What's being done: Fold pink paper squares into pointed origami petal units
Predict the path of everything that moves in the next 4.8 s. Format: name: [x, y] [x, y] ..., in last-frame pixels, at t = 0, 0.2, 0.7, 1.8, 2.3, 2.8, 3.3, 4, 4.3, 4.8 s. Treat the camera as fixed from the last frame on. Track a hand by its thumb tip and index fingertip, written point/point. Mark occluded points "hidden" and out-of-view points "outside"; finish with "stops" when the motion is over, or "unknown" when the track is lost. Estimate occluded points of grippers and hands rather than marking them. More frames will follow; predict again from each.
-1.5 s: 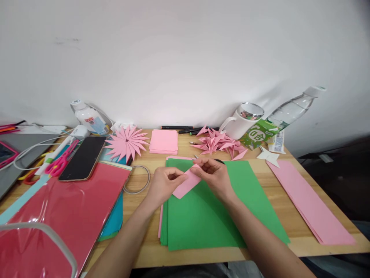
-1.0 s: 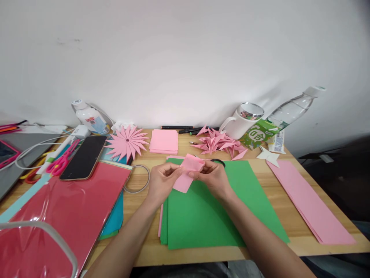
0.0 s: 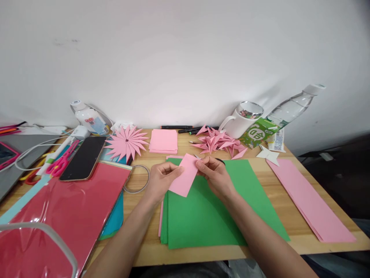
pink paper square: [185, 175] [185, 176] [183, 172] [184, 182] [178, 174] [177, 170] [172, 166] [184, 163] [184, 163] [179, 165]
left hand: [187, 170]/[182, 174] [187, 169]/[182, 175] [186, 168]/[181, 174] [185, 185]/[175, 184] [182, 177]/[176, 174] [184, 170]/[181, 165] [176, 161]/[173, 160] [180, 161]/[186, 160] [184, 165]/[183, 156] [178, 166]/[177, 160]
right hand: [197, 163]/[200, 168] [197, 162]/[200, 168] [195, 162]/[198, 169] [189, 186]/[189, 172] [196, 167]/[196, 159] [191, 167]/[191, 167] [183, 175]/[187, 179] [184, 173]/[185, 165] [181, 177]/[186, 165] [196, 170]/[189, 169]

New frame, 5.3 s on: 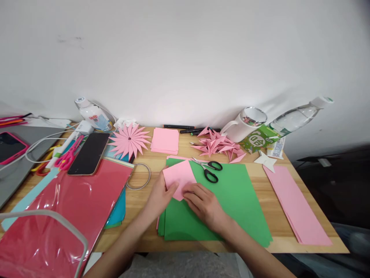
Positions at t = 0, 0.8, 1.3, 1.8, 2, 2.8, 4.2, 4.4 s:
left hand: [179, 183]/[173, 168] [172, 185]/[175, 177] [174, 202]/[180, 193] [179, 204]/[183, 193] [179, 204]/[184, 193] [178, 204]/[184, 193] [179, 205]/[184, 196] [181, 199]/[181, 196]
right hand: [187, 199]/[181, 199] [187, 191]/[184, 192] [184, 187]/[185, 191] [185, 187]/[184, 184] [186, 188]/[183, 185] [185, 187]/[181, 184] [183, 187]/[182, 190] [187, 192]/[186, 195]

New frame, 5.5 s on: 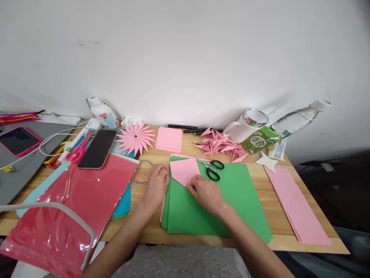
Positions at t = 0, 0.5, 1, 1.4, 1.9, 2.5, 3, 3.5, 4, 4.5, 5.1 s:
left hand: [167, 175]/[170, 179] [187, 196]/[188, 185] [182, 192]/[186, 189] [183, 189]/[187, 188] [184, 189]/[188, 186] [185, 187]/[189, 185] [184, 187]/[190, 183] [185, 187]/[190, 183] [185, 188]/[190, 185] stops
right hand: [189, 184]/[192, 189] [205, 186]/[200, 185] [197, 191]/[194, 193] [193, 180]/[192, 182] [192, 179]/[192, 181] [192, 186]/[187, 181] stops

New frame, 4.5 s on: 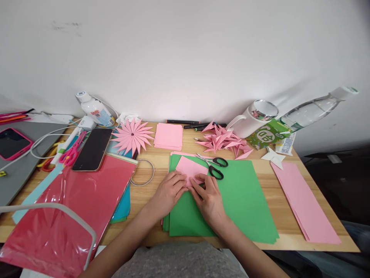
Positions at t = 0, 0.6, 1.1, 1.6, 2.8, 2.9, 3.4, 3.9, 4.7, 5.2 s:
left hand: [188, 189]/[191, 186] [188, 191]/[192, 185] [190, 189]/[191, 185] [190, 188]/[191, 185] [188, 208]/[190, 188] [188, 214]/[189, 189] [190, 207]/[190, 188] [178, 183]/[183, 180] [182, 188]/[183, 189] [186, 190]/[190, 183]
right hand: [192, 186]/[189, 179] [192, 186]/[188, 180] [193, 185]/[188, 181] [193, 185]/[188, 180] [193, 186]/[191, 188] [191, 187]/[190, 188] [205, 185]/[199, 184] [206, 192]/[193, 189] [195, 187]/[193, 187] [194, 180]/[193, 183]

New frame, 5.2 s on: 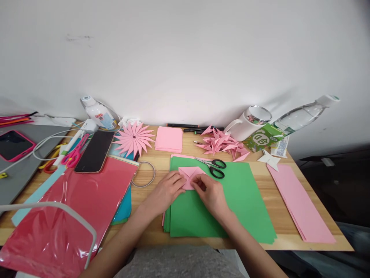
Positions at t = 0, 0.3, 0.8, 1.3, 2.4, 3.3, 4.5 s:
pink paper square: [190, 178] [190, 177] [191, 177] [187, 174] stops
left hand: [187, 190]/[190, 184] [187, 188]/[190, 183] [186, 188]/[191, 185] [183, 198]/[187, 188] [186, 201]/[189, 187] [185, 202]/[191, 187] [185, 207]/[190, 190]
right hand: [194, 182]/[193, 184] [194, 181]/[194, 183] [195, 187]/[191, 186] [198, 199]/[187, 188] [197, 196]/[187, 184] unknown

